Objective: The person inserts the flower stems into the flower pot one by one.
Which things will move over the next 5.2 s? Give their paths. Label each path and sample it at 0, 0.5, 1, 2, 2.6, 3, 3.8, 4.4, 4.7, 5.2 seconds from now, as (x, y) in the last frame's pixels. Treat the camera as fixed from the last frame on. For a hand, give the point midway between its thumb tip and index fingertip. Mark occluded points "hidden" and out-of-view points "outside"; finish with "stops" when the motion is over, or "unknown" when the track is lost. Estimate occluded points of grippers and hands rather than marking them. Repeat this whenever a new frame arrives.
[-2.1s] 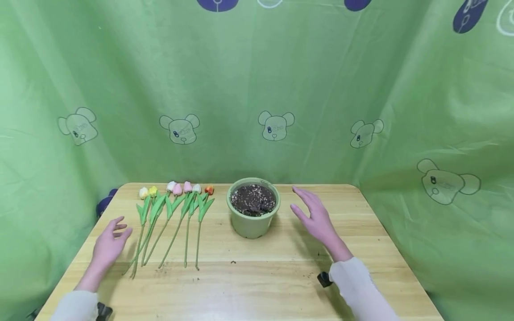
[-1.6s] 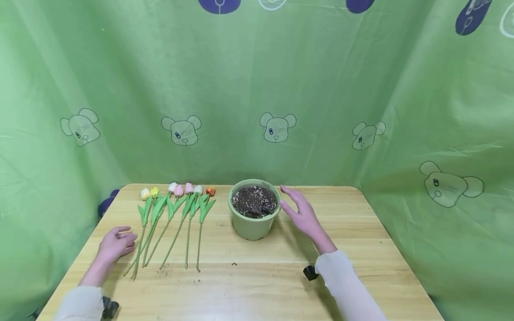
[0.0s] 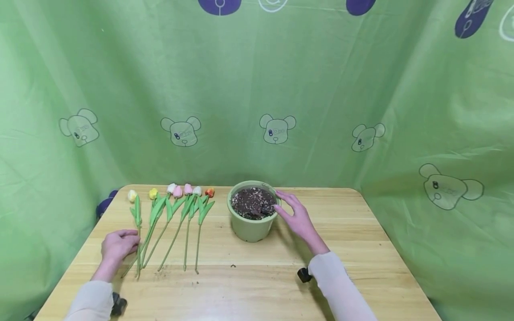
cream tulip: (138, 221) (143, 213) (159, 201) (192, 171) (216, 152) (228, 147) (242, 144) (249, 151) (255, 150) (260, 150)
left hand: (153, 234) (158, 227) (174, 216) (214, 196) (237, 176) (250, 170) (264, 165) (269, 168) (273, 168) (275, 166)

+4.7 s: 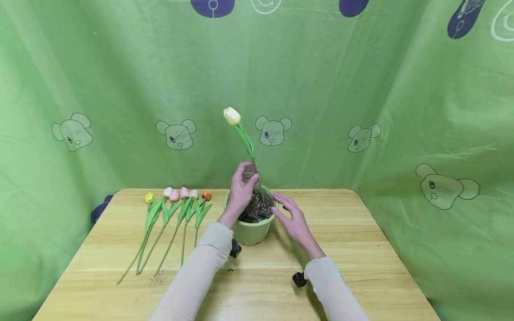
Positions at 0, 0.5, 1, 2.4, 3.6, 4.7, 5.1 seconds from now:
cream tulip: (251, 152) (256, 152) (265, 153) (270, 155) (269, 154) (266, 158) (267, 159)
left hand: (270, 169) (271, 168) (278, 169) stops

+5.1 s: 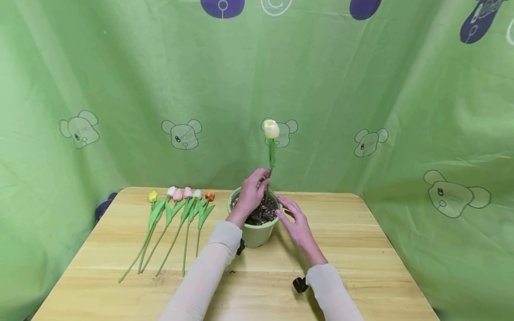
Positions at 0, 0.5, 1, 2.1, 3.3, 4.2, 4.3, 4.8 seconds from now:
cream tulip: (272, 160) (274, 158) (274, 157) (283, 166) (284, 167) (290, 166) stops
left hand: (283, 175) (282, 175) (281, 177) (285, 187) (285, 187) (286, 188) (287, 187) (279, 180)

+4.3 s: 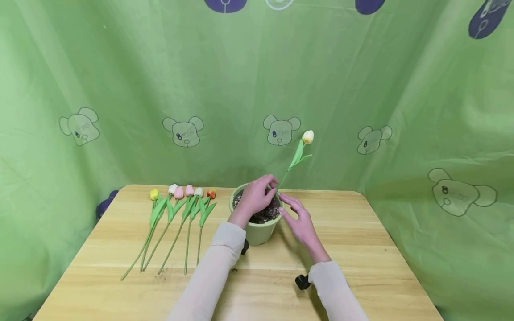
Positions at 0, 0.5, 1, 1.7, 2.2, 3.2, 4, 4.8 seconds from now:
left hand: (289, 186) (282, 178) (231, 184) (161, 221) (164, 231) stops

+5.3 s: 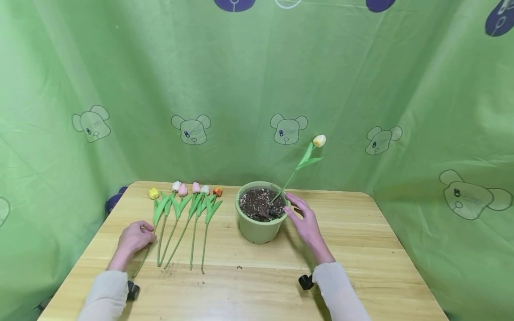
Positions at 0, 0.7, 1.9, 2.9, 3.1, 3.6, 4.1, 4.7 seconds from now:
yellow tulip: (156, 220) (149, 221) (151, 197) (176, 176) (184, 172) (213, 157) (233, 149) (253, 145)
left hand: (168, 234) (163, 231) (169, 211) (195, 196) (203, 191) (230, 178) (250, 167) (269, 163)

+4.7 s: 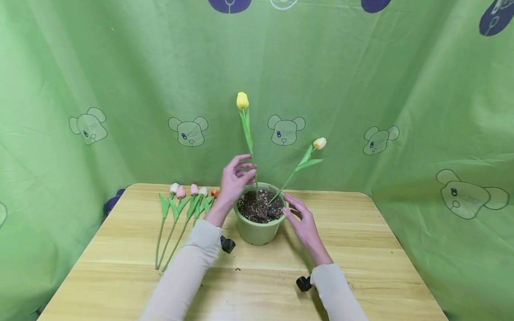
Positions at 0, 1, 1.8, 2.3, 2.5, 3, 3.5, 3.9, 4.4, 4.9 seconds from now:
yellow tulip: (251, 146) (262, 150) (261, 150) (268, 153) (267, 154) (267, 153) (268, 155) (268, 156) (270, 159) (275, 162)
left hand: (267, 164) (276, 166) (276, 165) (280, 170) (280, 171) (280, 172) (280, 173) (279, 173) (280, 178) (280, 183)

